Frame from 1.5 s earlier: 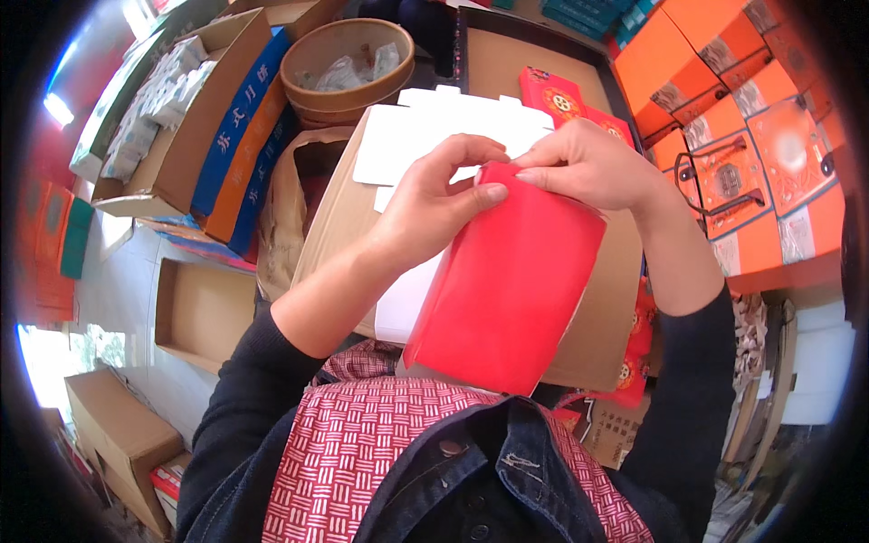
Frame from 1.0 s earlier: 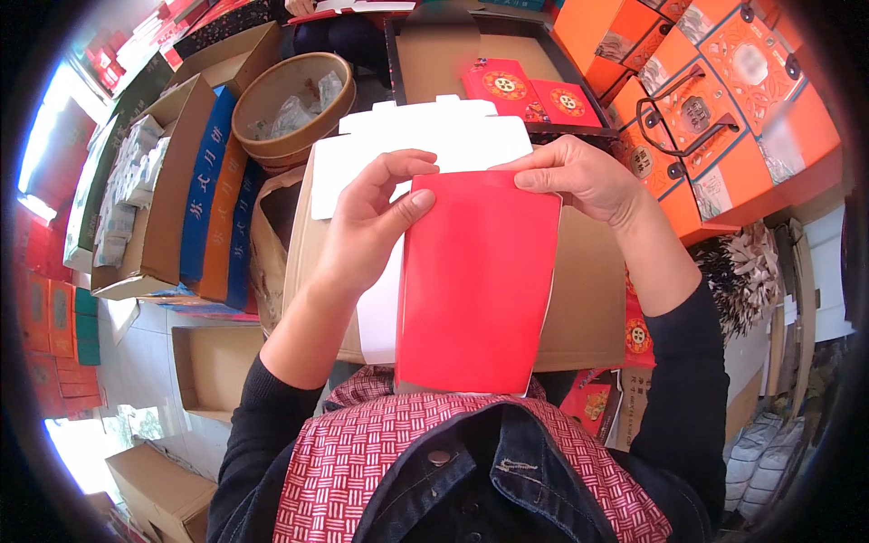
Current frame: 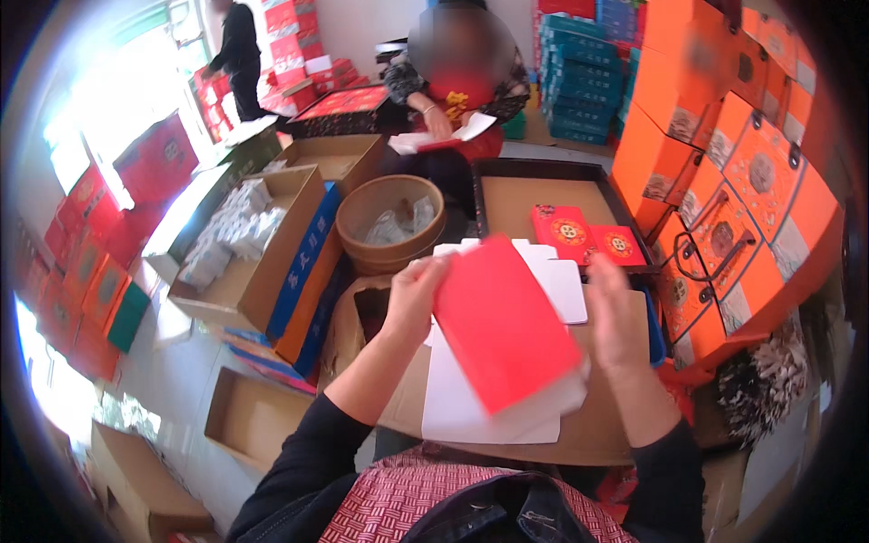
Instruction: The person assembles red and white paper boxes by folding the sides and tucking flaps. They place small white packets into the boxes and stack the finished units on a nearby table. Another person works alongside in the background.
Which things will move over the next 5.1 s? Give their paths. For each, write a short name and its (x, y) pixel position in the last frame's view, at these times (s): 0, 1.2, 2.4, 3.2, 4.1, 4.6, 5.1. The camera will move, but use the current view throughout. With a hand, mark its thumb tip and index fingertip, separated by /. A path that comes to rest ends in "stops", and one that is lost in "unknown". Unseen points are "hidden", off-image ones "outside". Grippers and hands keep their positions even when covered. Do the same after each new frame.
red paper box: (505, 326) (492, 377) (492, 377) (492, 377) (512, 366) (528, 371) (519, 393)
small white packet with blue print: hidden (285, 149) (625, 397) hidden hidden hidden hidden
left hand: (447, 261)/(460, 263) (289, 165)/(286, 150) (313, 306)/(312, 269) (290, 309)/(295, 272) (473, 375)/(472, 324) (481, 328)/(481, 293) (476, 322)/(494, 331)
right hand: (598, 283)/(595, 260) (655, 315)/(647, 303) (625, 391)/(627, 374) (545, 416)/(538, 393) (547, 406)/(548, 381) (572, 355)/(590, 311) (570, 351)/(568, 326)

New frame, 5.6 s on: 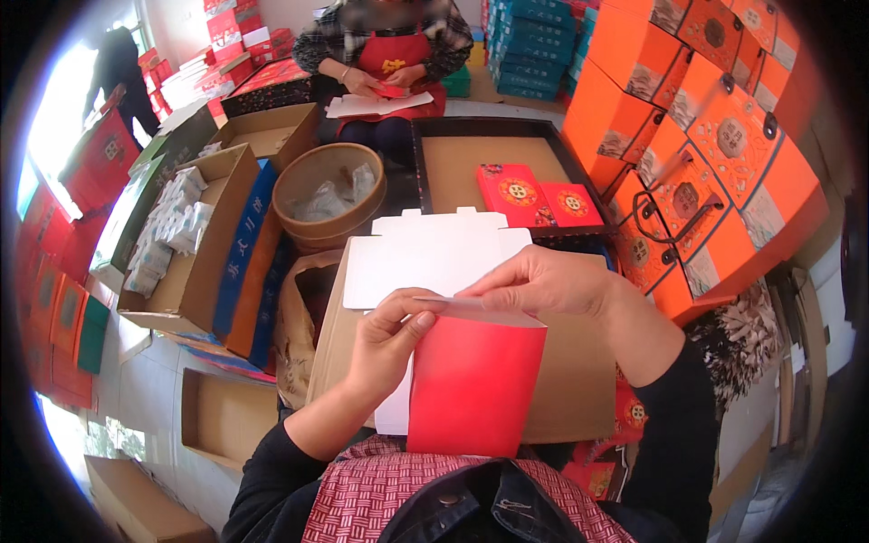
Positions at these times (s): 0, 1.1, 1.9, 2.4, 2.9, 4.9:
red paper box: (472, 383) (469, 387) (474, 386) (473, 393) (476, 361) (496, 140)
left hand: (429, 317)/(439, 315) (423, 322)/(432, 288) (415, 322)/(436, 322) (452, 352)/(453, 333) (428, 266)/(444, 270) (470, 145)/(454, 129)
right hand: (481, 301)/(467, 303) (477, 321)/(460, 311) (532, 326)/(523, 314) (526, 354)/(524, 334) (510, 311)/(498, 281) (529, 293)/(530, 270)

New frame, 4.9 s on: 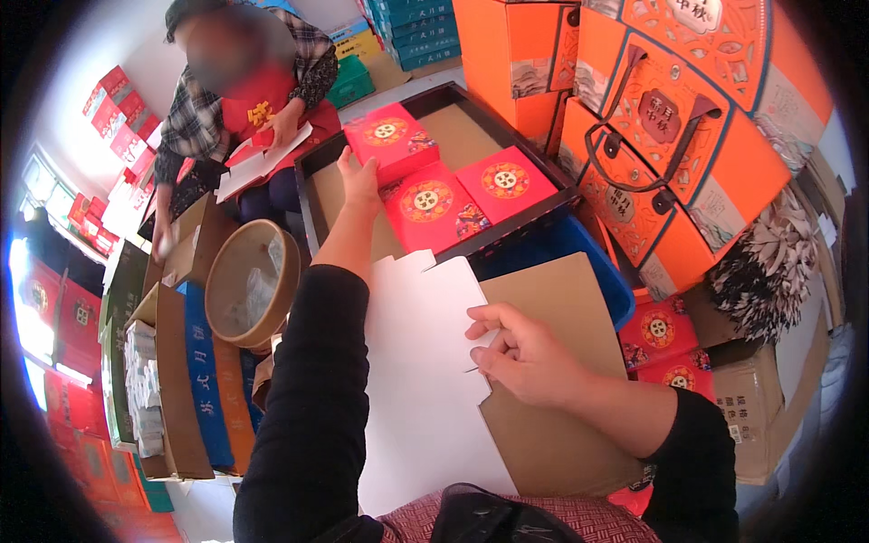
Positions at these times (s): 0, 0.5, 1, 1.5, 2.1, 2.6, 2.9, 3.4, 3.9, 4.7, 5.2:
red paper box: (388, 140) (394, 132) (400, 137) (374, 159) stops
red and white paper box blank: (424, 380) (424, 380) (424, 380) (424, 380) (424, 380) (424, 380) (429, 395) (433, 428) (415, 409) (487, 427) (512, 448)
small white packet with blue print: hidden hidden hidden hidden (173, 350) (153, 418) (377, 505) outside (371, 542) stops
left hand: (368, 157)/(345, 148) (379, 155)/(362, 146) (396, 152)/(382, 145) (241, 258)/(219, 233) (185, 377)/(184, 377) (167, 426)/(137, 410) (384, 523)/(373, 502) (395, 536)/(292, 497) (386, 502)/(363, 493) (372, 538)/(371, 524) (423, 467)/(423, 441)
right hand: (473, 354)/(470, 316) (474, 360)/(470, 330) (479, 357)/(471, 334) (508, 338)/(493, 325) (518, 330)/(514, 327) (470, 520)/(430, 468) (491, 492)/(489, 473) outside/(492, 528) (427, 528)/(385, 510) (509, 335)/(541, 336) (434, 467)/(450, 462)

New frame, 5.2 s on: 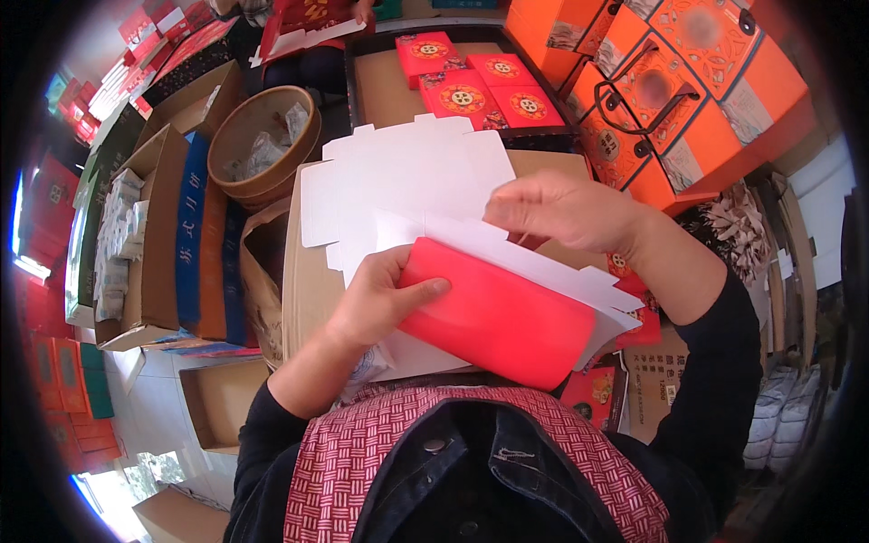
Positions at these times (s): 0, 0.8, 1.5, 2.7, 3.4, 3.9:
red and white paper box blank: (500, 305) (507, 309) (503, 312) (481, 312) (493, 315) (489, 315)
left hand: (441, 281)/(439, 264) (445, 288)/(444, 263) (432, 272)/(443, 264) (414, 256)/(424, 258) (420, 258)/(430, 260) (420, 260)/(430, 258)
right hand: (490, 228)/(490, 244) (469, 236)/(447, 223) (476, 251)/(456, 234) (474, 270)/(444, 244) (463, 262)/(456, 257) (458, 267)/(448, 254)

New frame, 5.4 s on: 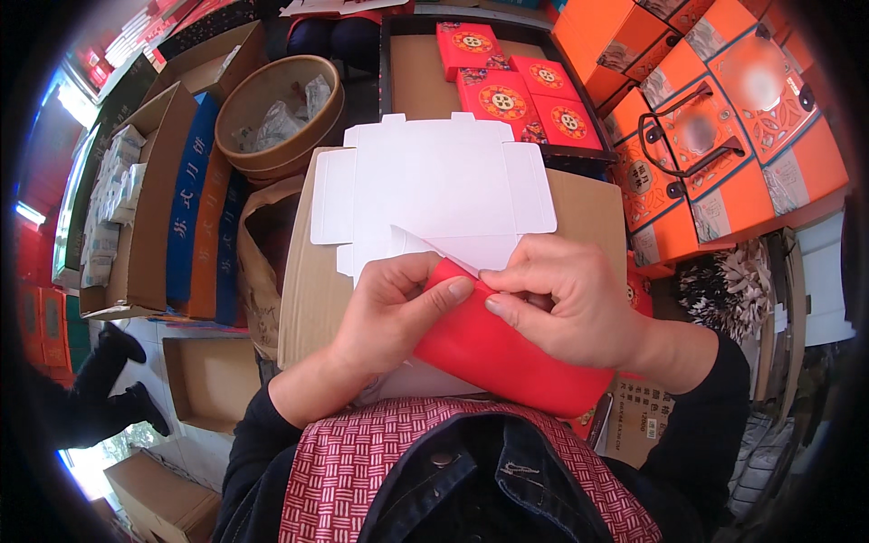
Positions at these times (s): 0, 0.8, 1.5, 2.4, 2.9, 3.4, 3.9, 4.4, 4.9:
red and white paper box blank: (505, 346) (511, 338) (473, 222) (442, 229) (439, 234) (437, 232) (454, 237) (518, 250) (501, 338)
left hand: (454, 282)/(463, 280) (446, 286)/(453, 280) (520, 379)/(529, 364) (481, 289)/(481, 258) (481, 293)/(480, 259) (484, 295)/(490, 264) (493, 313)/(490, 273) (507, 396)/(518, 399) (475, 296)/(427, 197)
right hand: (497, 301)/(485, 283) (533, 277)/(519, 232) (540, 297)/(537, 230) (515, 259)/(509, 224) (519, 255)/(508, 226) (506, 284)/(516, 229) (503, 286)/(522, 222) (543, 255)/(540, 218) (578, 282)/(587, 212)

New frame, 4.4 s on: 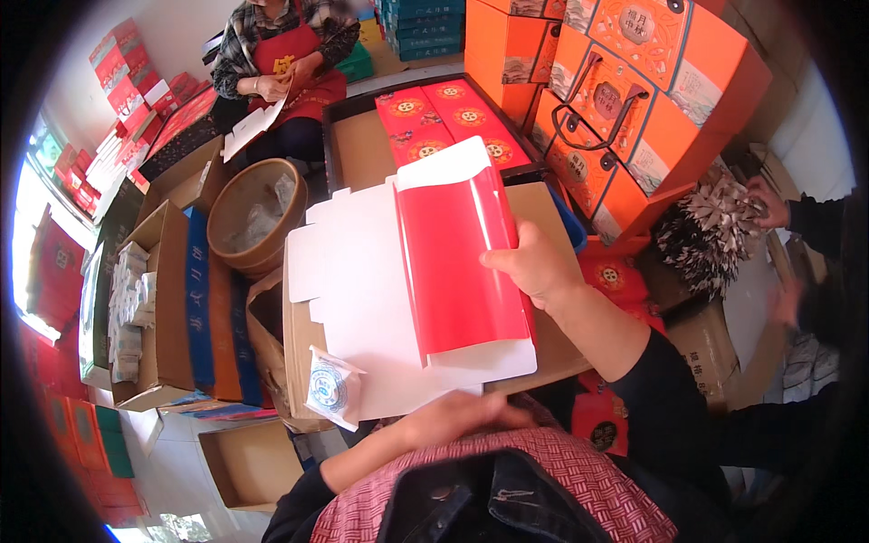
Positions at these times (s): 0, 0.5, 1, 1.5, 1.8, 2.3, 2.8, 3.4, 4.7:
red and white paper box blank: (462, 265) (455, 335) (453, 341) (449, 331) (461, 331) (457, 324) (457, 329) (457, 332) (456, 303)
left hand: (487, 390)/(504, 393) (424, 306)/(366, 242) (377, 280)/(392, 262) (386, 269)/(399, 255) (397, 271)/(401, 259) (401, 267)/(382, 229) (395, 273)/(401, 257) (412, 275)/(411, 262) (381, 262)/(376, 254)
right hand: (481, 261)/(474, 232) (498, 266)/(496, 210) (509, 269)/(481, 232) (509, 231)/(496, 239) (456, 216)/(461, 230) (438, 241)/(416, 234) (452, 223)/(433, 217) (483, 238)/(477, 240) (501, 290)/(494, 248)

